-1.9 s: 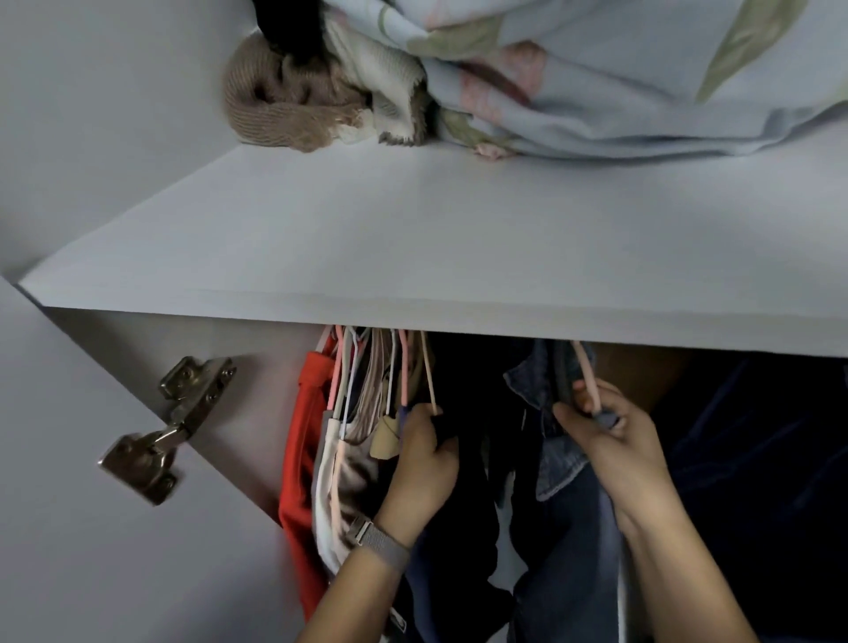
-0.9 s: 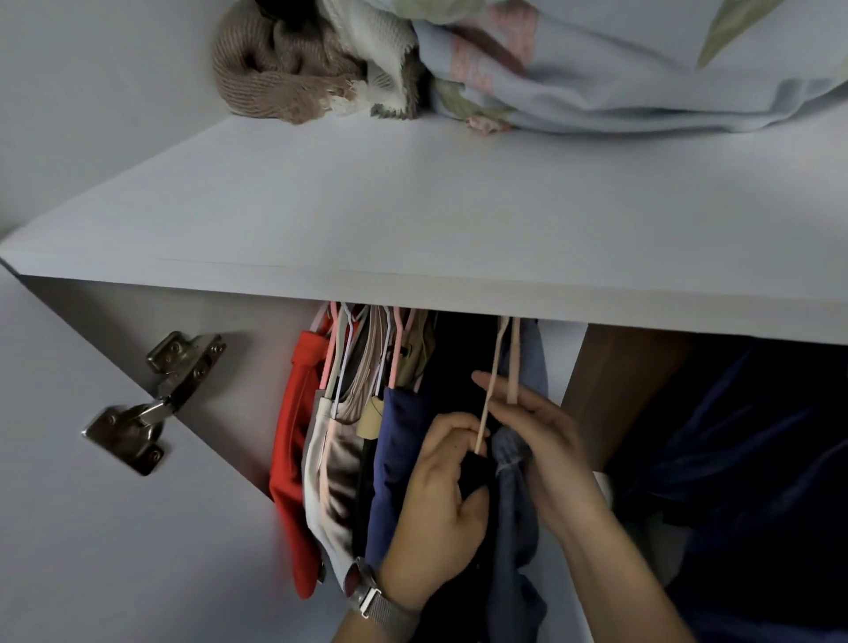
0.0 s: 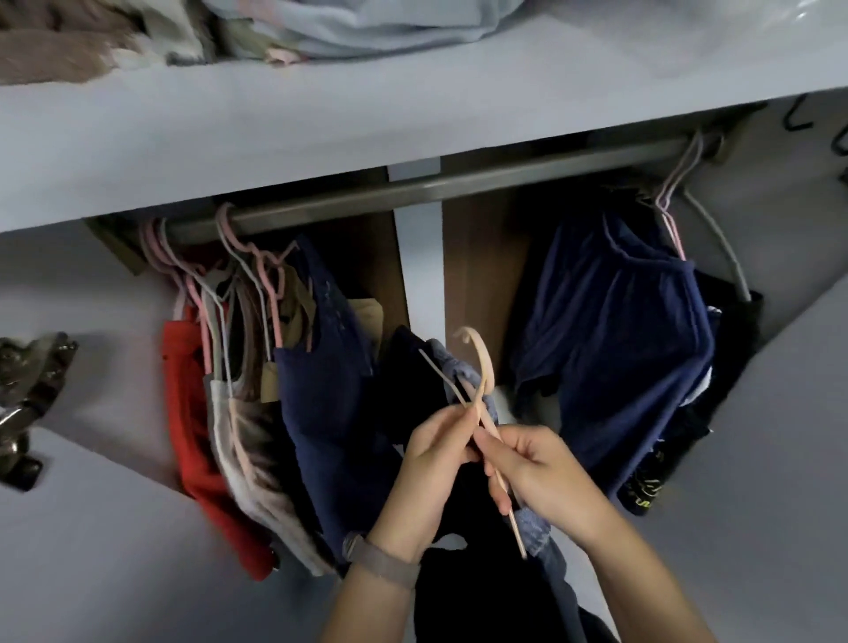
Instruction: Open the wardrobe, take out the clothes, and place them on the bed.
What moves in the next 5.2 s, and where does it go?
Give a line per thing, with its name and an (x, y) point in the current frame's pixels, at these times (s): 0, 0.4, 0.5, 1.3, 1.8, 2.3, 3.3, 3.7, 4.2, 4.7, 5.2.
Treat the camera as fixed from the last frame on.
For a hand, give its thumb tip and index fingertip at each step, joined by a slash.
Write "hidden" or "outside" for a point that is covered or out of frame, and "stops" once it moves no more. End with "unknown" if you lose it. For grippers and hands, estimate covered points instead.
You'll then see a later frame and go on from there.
blue denim shirt on hanger: (541, 550) (636, 609) (543, 413) outside outside hidden hidden hidden hidden hidden hidden
dark navy velour top on hanger: (477, 570) outside outside outside outside hidden hidden hidden hidden hidden hidden
left hand: (479, 408)/(497, 420) (625, 478)/(649, 477) (690, 508)/(735, 513) outside unknown
right hand: (475, 429)/(488, 476) (629, 501)/(650, 579) (720, 545)/(760, 632) unknown

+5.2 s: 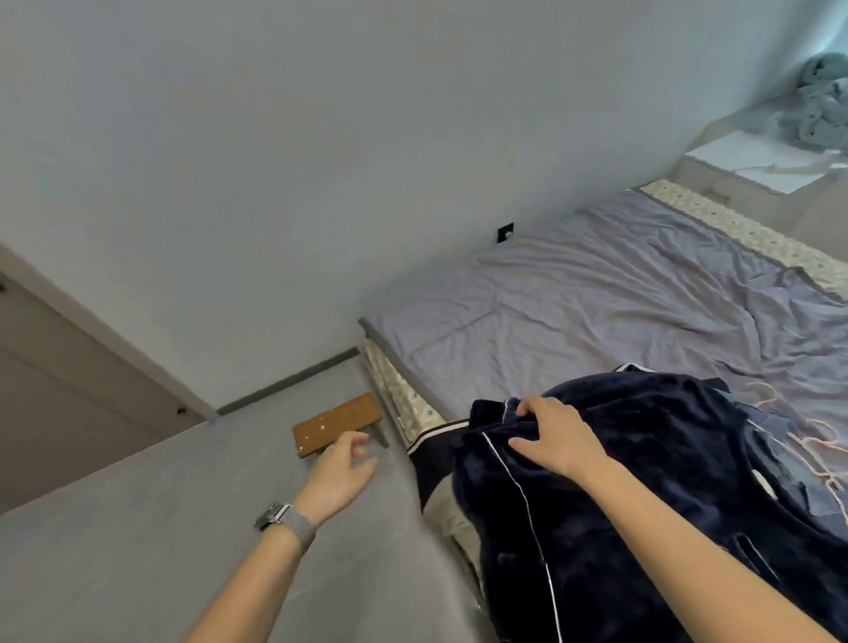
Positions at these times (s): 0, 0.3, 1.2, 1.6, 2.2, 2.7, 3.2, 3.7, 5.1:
left hand: (374, 459)/(367, 436) outside unknown
right hand: (510, 440)/(519, 413) (210, 573)/(225, 503) unknown

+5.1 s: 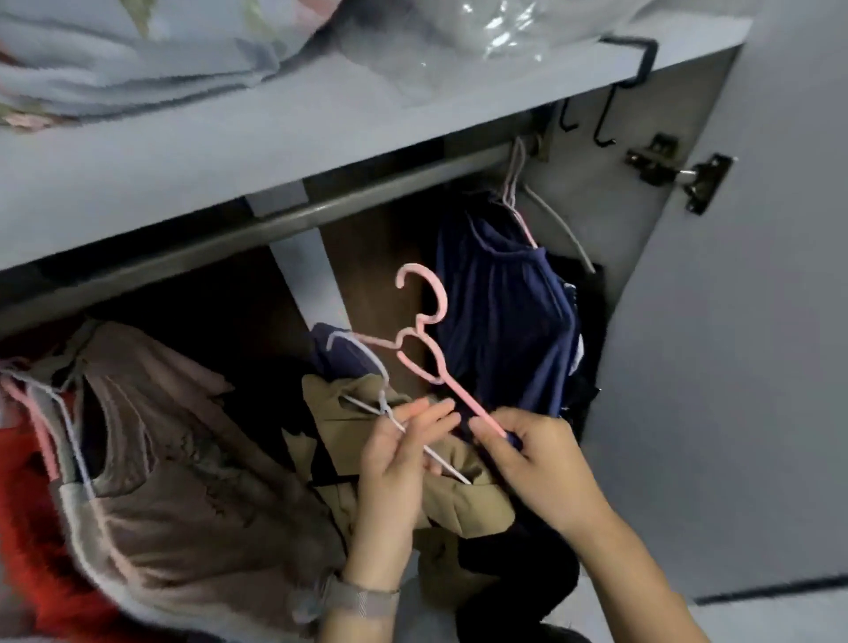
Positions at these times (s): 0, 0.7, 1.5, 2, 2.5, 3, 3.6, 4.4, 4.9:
khaki and black jacket on hanger: (424, 497) outside hidden hidden hidden hidden hidden hidden hidden
left hand: (426, 413)/(434, 401) outside unknown
right hand: (473, 420)/(486, 448) outside unknown

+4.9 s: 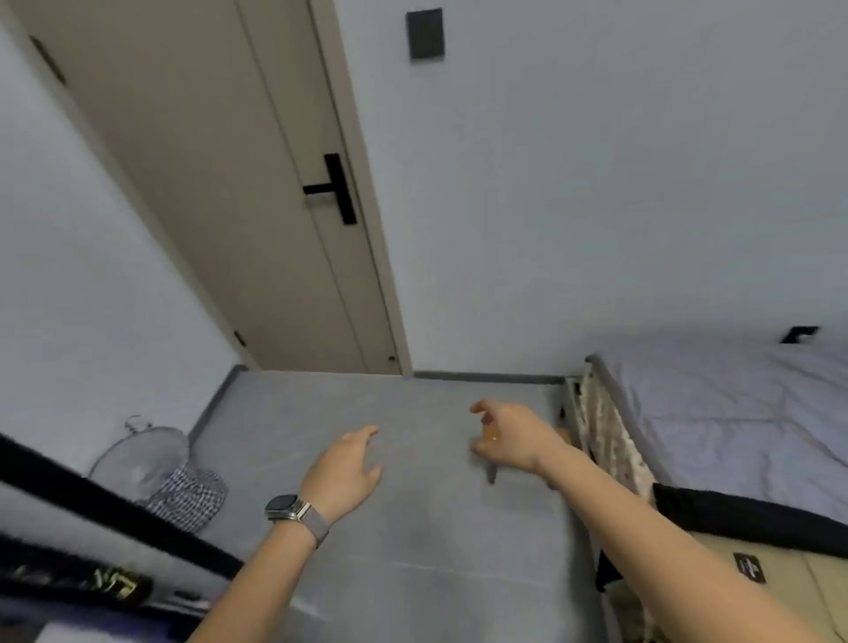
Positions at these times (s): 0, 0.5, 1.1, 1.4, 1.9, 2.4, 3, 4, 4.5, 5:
left hand: (382, 463)/(377, 422) outside outside outside unknown
right hand: (470, 443)/(471, 406) outside/(155, 608) outside outside outside outside outside outside outside outside

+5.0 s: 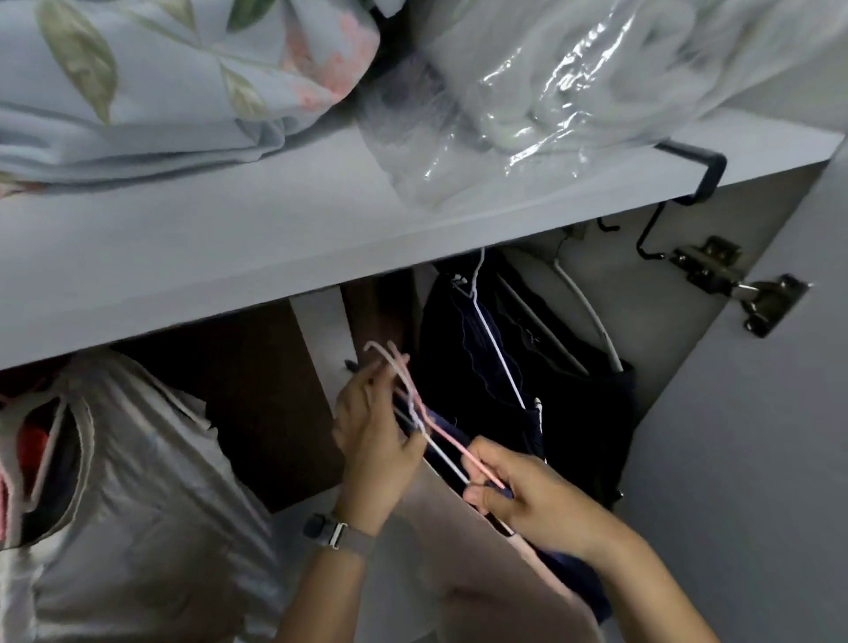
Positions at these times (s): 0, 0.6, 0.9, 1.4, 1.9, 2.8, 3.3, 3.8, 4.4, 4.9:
pink T-shirt on white hanger: (490, 570) (511, 611) outside outside hidden hidden hidden hidden hidden hidden
blue long-sleeved top on pink hanger: (563, 563) (649, 611) outside hidden hidden hidden hidden hidden hidden hidden
left hand: (425, 417)/(414, 370) (679, 597)/(709, 617) outside unknown
right hand: (466, 489)/(481, 486) outside outside unknown

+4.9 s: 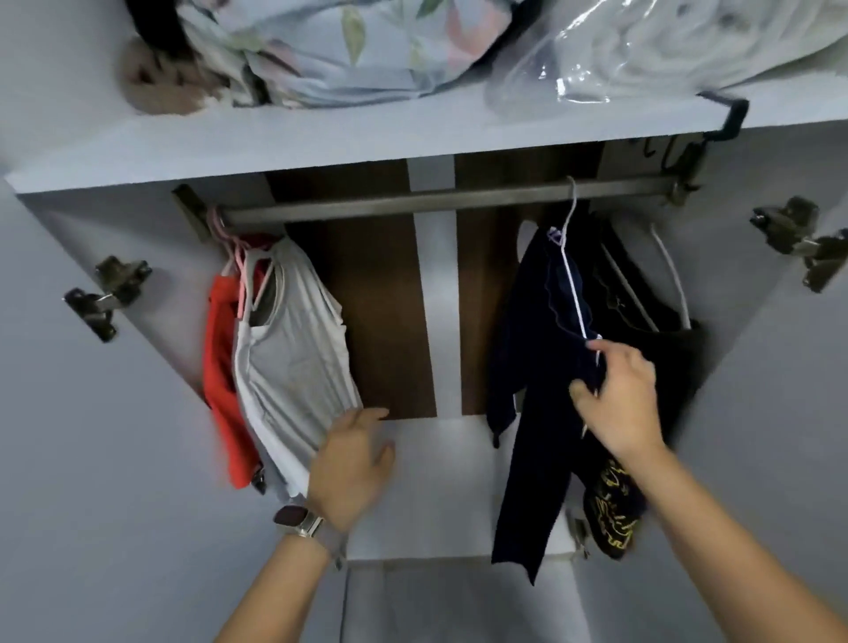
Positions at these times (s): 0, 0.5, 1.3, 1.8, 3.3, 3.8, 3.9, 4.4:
white T-shirt on hanger: (294, 365) (306, 377) (419, 413) (385, 438) outside outside outside hidden
navy white-striped garment on hanger: (546, 384) (521, 399) (463, 415) (432, 414) outside outside hidden hidden
left hand: (389, 441)/(384, 407) (269, 335)/(251, 306) (423, 310)/(419, 317) (362, 323)/(374, 328) outside unknown
right hand: (579, 385)/(592, 346) (481, 299)/(489, 297) (415, 279)/(411, 286) (399, 272)/(388, 281) outside unknown

